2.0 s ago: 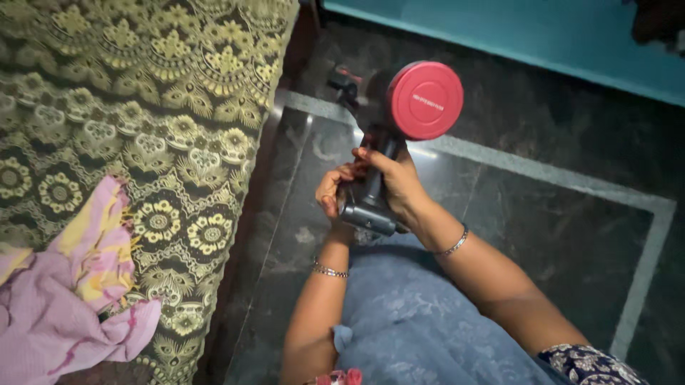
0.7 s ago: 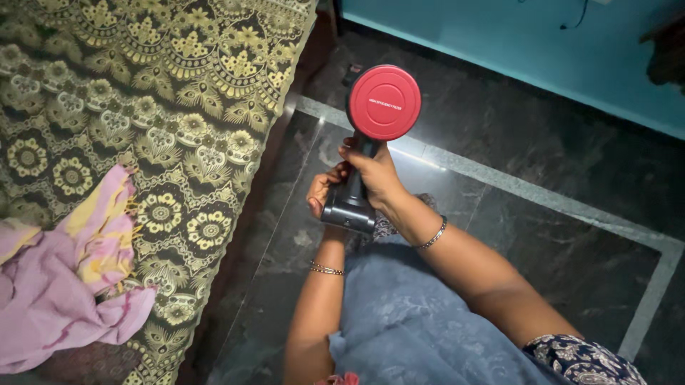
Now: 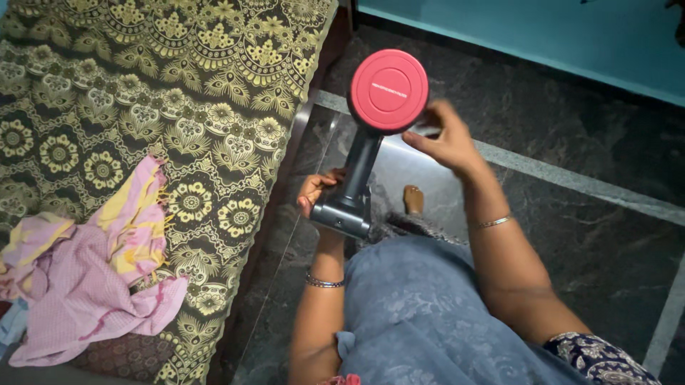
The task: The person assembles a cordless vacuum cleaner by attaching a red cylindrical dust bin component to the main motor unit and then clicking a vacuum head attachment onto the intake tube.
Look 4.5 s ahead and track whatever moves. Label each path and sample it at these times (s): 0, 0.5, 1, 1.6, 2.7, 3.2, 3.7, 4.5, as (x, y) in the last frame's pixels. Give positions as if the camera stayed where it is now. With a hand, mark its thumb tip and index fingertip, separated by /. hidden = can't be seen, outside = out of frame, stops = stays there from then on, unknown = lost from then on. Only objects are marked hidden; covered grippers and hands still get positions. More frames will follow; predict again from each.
red and black cordless stick vacuum: (379, 115) (405, 67) (409, 29) (392, 61) (410, 71) (433, 33) (431, 43) (375, 152)
left hand: (294, 199)/(330, 183) (322, 153)/(358, 139) (343, 126)/(375, 109) (326, 154)/(363, 136) (350, 183)/(370, 130) (433, 142)/(410, 86) (443, 142)/(415, 93) (378, 241)/(363, 188)
right hand: (404, 139)/(416, 110) (408, 89)/outside (414, 40)/outside (397, 77)/outside (405, 76)/(412, 8) (431, 36)/outside (434, 51)/outside (373, 175)/(382, 117)

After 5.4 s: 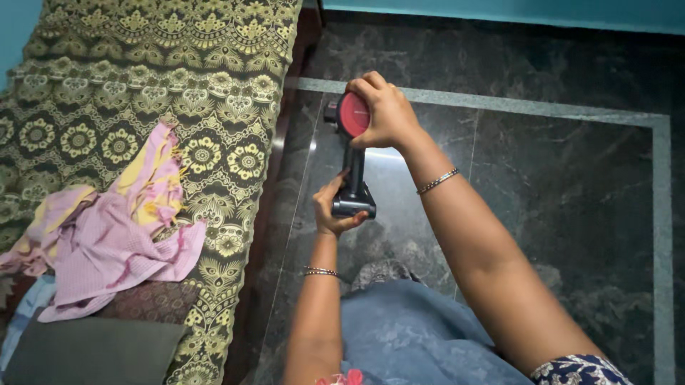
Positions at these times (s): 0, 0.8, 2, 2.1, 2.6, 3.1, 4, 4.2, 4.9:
red and black cordless stick vacuum: (352, 128) (279, 243) (256, 267) (269, 251) (321, 181) (323, 180) (292, 273) (296, 271) (326, 194)
left hand: (370, 213)/(346, 169) (293, 327)/(281, 269) (240, 344)/(251, 296) (249, 330)/(254, 287) (311, 250)/(307, 227) (345, 223)/(335, 217) (292, 306)/(291, 282) (301, 304)/(298, 281) (340, 232)/(327, 218)
right hand: (355, 143)/(348, 89) (281, 259)/(273, 210) (251, 284)/(248, 237) (264, 267)/(264, 219) (316, 197)/(319, 151) (310, 216)/(306, 175) (275, 334)/(263, 303) (277, 336)/(266, 305) (313, 253)/(305, 215)

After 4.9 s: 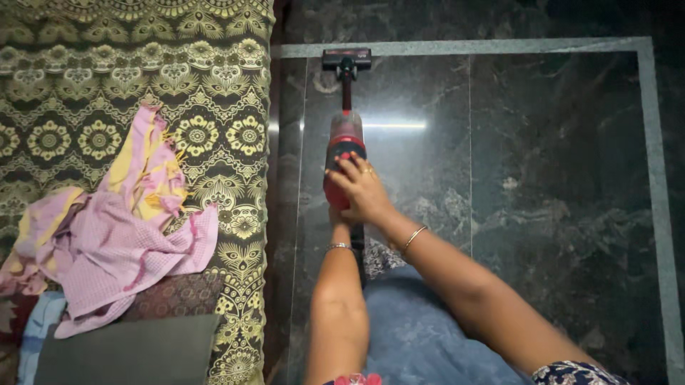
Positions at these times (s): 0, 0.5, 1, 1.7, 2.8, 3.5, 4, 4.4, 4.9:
red and black cordless stick vacuum: (345, 149) (355, 136) (366, 179) (367, 159) (372, 193) (337, 249) (327, 208) (320, 155) (326, 85)
left hand: (363, 188)/(345, 177) (374, 173)/(365, 175) (373, 239)/(366, 230) (383, 208)/(375, 201) (402, 231)/(391, 215) (359, 285)/(348, 268) (345, 243)/(333, 226) (334, 194)/(323, 178) (332, 145)/(329, 137)
right hand: (343, 211)/(330, 172) (357, 197)/(353, 177) (349, 232)/(349, 223) (355, 197)/(350, 197) (362, 234)/(358, 230) (320, 294)/(315, 286) (311, 247)/(307, 238) (295, 194)/(292, 184) (303, 118)/(337, 95)

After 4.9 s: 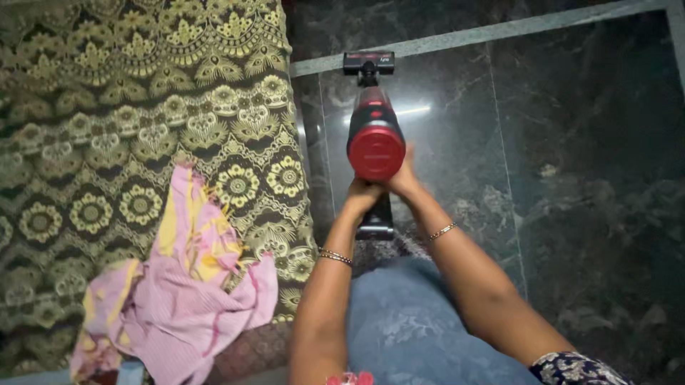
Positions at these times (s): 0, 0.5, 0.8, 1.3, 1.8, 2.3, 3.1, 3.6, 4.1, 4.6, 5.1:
red and black cordless stick vacuum: (374, 126) (353, 110) (353, 90) (387, 13) outside outside outside outside outside outside outside
left hand: (384, 184)/(378, 174) (366, 168)/(372, 164) (347, 144)/(357, 145) (382, 117)/(360, 76) (386, 94)/(370, 64) (292, 102)/(310, 71) (241, 5)/(295, 7) outside outside outside outside
right hand: (361, 170)/(389, 138) (325, 132)/(348, 74) (325, 99)/(360, 46) (369, 15)/outside outside (363, 5)/outside outside outside outside outside outside

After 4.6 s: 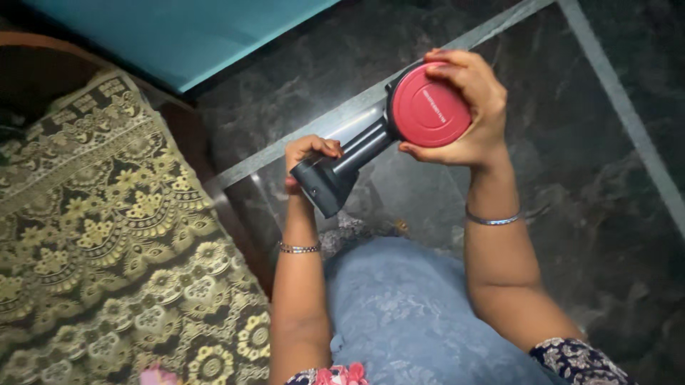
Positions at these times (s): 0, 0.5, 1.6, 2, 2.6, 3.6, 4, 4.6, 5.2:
red and black cordless stick vacuum: (402, 120) (490, 81) outside outside outside outside outside outside outside
left hand: (288, 186)/(330, 155) (365, 153)/(394, 127) (470, 21)/(491, 25) (503, 16)/(520, 17) (581, 26)/(582, 19) outside outside outside outside
right hand: (399, 140)/(432, 73) (491, 104)/(537, 26) outside outside outside outside outside outside outside

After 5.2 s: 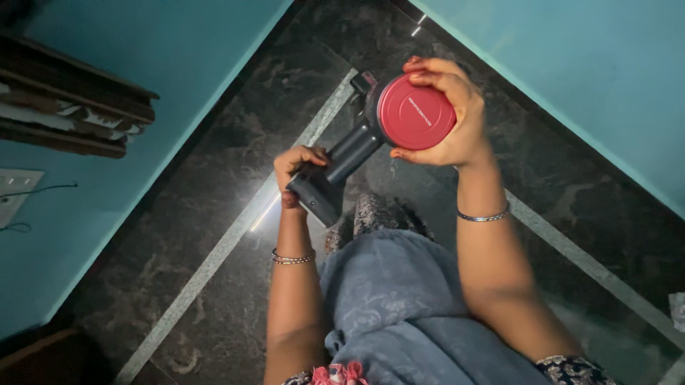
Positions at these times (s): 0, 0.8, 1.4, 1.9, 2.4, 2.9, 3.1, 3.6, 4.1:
red and black cordless stick vacuum: (387, 124) (395, 122) (364, 146) (388, 148) (429, 149) (443, 165) (432, 182) (353, 213) (286, 235)
left hand: (282, 199)/(321, 163) (229, 136)/(298, 131) (197, 128)/(266, 123) (246, 148)/(306, 148) (291, 162)/(340, 159) (335, 184)/(366, 182) (331, 196)/(362, 194) (255, 222)/(288, 219) (177, 249)/(214, 250)
right hand: (392, 150)/(414, 83) (418, 168)/(441, 49) (383, 193)/(408, 92) (414, 193)/(430, 90) (466, 192)/(467, 90) (488, 204)/(470, 113) (474, 227)/(454, 133) (377, 263)/(359, 171) (266, 313)/(251, 241)

